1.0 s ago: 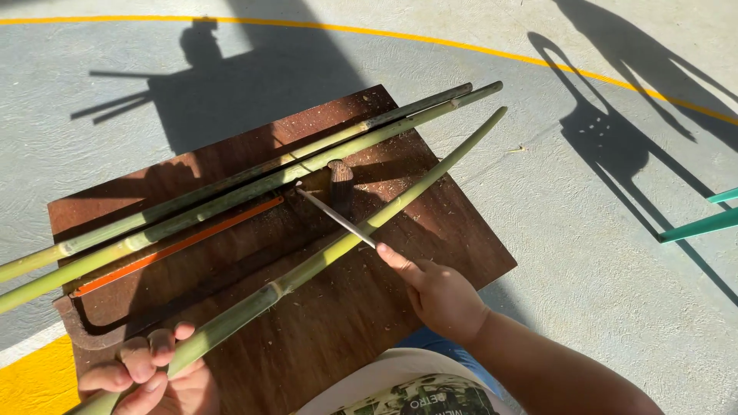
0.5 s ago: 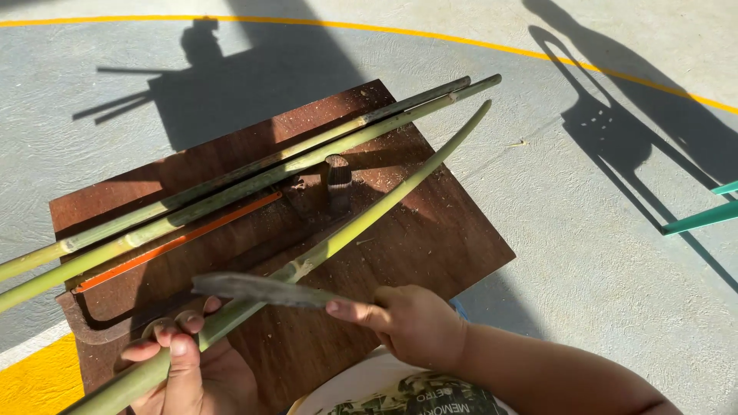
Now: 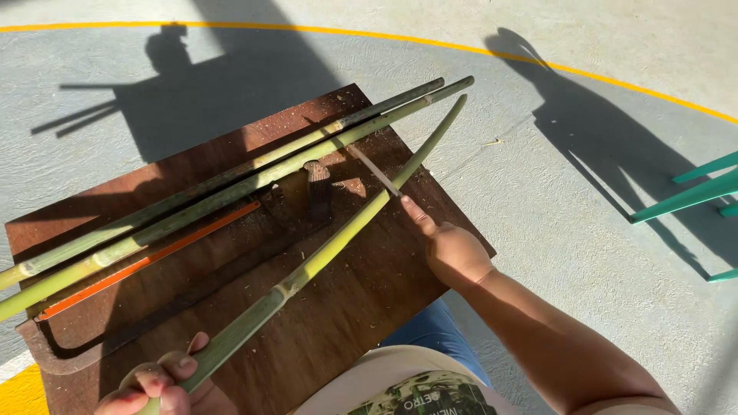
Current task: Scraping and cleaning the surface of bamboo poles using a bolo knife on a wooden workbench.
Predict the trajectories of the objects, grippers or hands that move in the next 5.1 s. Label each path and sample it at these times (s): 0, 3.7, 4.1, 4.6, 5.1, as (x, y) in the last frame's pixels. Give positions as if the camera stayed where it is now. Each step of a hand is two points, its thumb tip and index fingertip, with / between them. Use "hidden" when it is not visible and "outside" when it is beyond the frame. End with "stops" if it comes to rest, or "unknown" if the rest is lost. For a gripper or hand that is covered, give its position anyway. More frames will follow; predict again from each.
bolo knife: (382, 179) (513, 212) (321, 293) (319, 292) (382, 266)
green bamboo pole with pointed tip: (314, 264) (264, 281) (273, 268) (307, 279) (303, 291)
left hand: (168, 389)/(144, 393) (141, 372)/(99, 354) (247, 302)/(232, 286) (296, 301)/(285, 292) (254, 336)/(238, 311)
right hand: (406, 275)/(368, 246) (527, 236)/(522, 211) (386, 316)/(351, 295) (380, 329)/(345, 306) (422, 307)/(409, 269)

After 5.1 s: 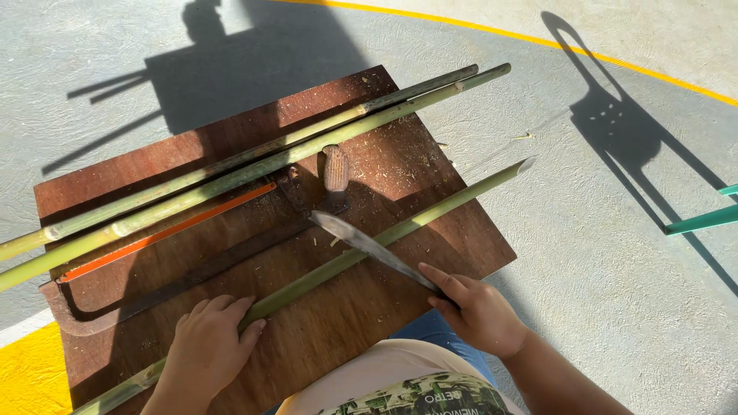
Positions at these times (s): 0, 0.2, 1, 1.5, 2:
bolo knife: (392, 261) (411, 236) (398, 248) (385, 253) (388, 261)
green bamboo pole with pointed tip: (311, 280) (308, 277) (335, 272) (343, 260) (326, 259)
left hand: (261, 321)/(247, 295) (264, 318)/(254, 301) (331, 293)/(323, 266) (336, 276)/(333, 256) (316, 286)/(304, 265)
right hand: (431, 305)/(419, 266) (449, 291)/(445, 254) (437, 297)/(429, 262) (429, 300)/(418, 268) (431, 308)/(414, 277)

